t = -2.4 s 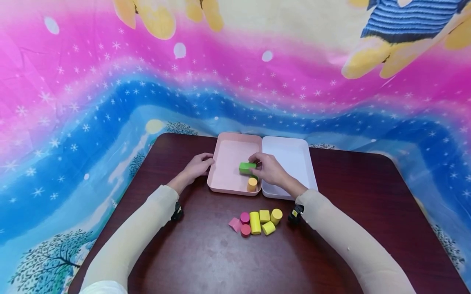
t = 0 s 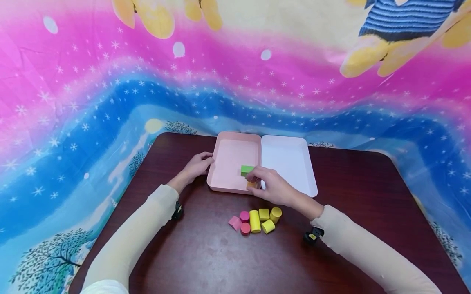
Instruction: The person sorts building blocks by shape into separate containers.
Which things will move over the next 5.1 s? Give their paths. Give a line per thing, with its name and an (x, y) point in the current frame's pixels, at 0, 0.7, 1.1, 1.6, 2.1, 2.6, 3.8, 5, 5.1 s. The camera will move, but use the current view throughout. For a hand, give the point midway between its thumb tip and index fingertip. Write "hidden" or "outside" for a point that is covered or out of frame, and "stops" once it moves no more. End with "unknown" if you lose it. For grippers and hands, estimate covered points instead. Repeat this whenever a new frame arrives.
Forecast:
right hand: (249, 187) (244, 200) (241, 206) (240, 211) (241, 213) (241, 216) (243, 218) stops

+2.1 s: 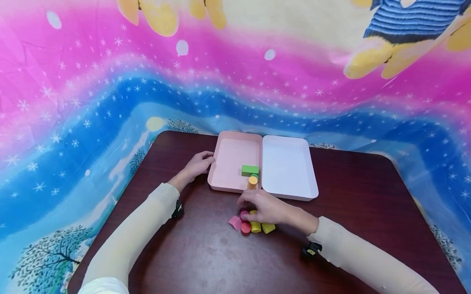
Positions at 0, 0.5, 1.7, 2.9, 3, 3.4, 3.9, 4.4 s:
magenta cylinder block: (244, 216) (244, 216) (244, 216) (247, 215) (246, 215) (246, 215) (247, 214) (246, 203)

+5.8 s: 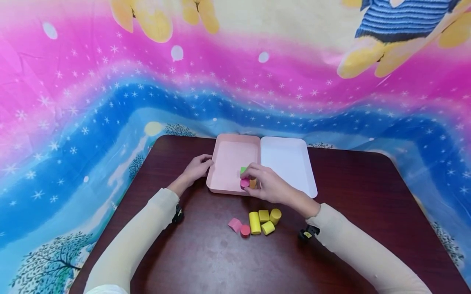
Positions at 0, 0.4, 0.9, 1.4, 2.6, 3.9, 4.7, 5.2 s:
magenta cylinder block: (244, 184) (242, 179) (240, 175) (242, 174) (217, 169) stops
right hand: (245, 186) (243, 182) (240, 178) (243, 176) (249, 173) (247, 179) (244, 189) (240, 201)

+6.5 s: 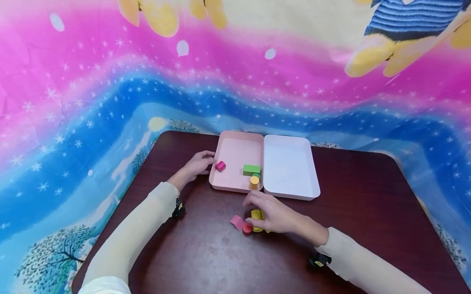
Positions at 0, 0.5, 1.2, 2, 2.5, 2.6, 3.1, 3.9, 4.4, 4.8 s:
red cylinder block: (247, 229) (247, 229) (247, 229) (247, 227) (247, 227) (247, 227) (246, 216) (248, 199) (248, 193) (247, 185)
right hand: (247, 216) (246, 221) (246, 227) (247, 230) (248, 231) (248, 231) (246, 219) (248, 201) (249, 195) (248, 185)

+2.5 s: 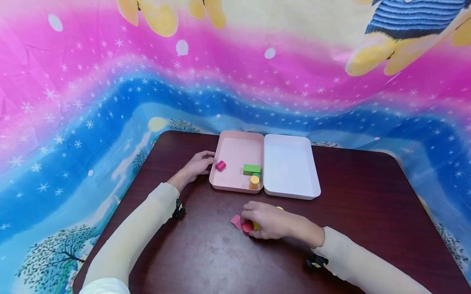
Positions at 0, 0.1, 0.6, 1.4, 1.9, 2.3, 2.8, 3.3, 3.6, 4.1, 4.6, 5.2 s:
red cylinder block: (247, 227) (247, 227) (246, 217) (248, 200) (248, 194) (248, 186) (246, 180) (247, 176) (247, 172) (250, 170) (251, 171) (235, 174)
right hand: (248, 231) (248, 231) (247, 219) (249, 201) (249, 195) (248, 185) (248, 179) (248, 174) (250, 171) stops

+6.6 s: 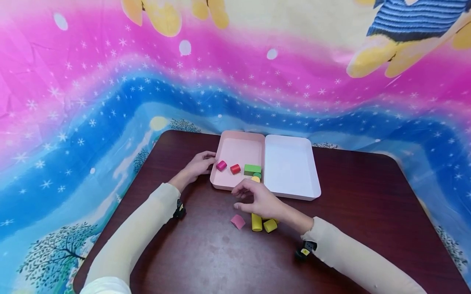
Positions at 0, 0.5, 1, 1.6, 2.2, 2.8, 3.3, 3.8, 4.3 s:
light pink block: (238, 221) (238, 221) (238, 221) (238, 221) (237, 219) (236, 213) (237, 200) (241, 190) (243, 176)
right hand: (236, 202) (236, 211) (236, 216) (236, 220) (237, 220) (236, 213) (238, 200) (243, 191) (244, 178)

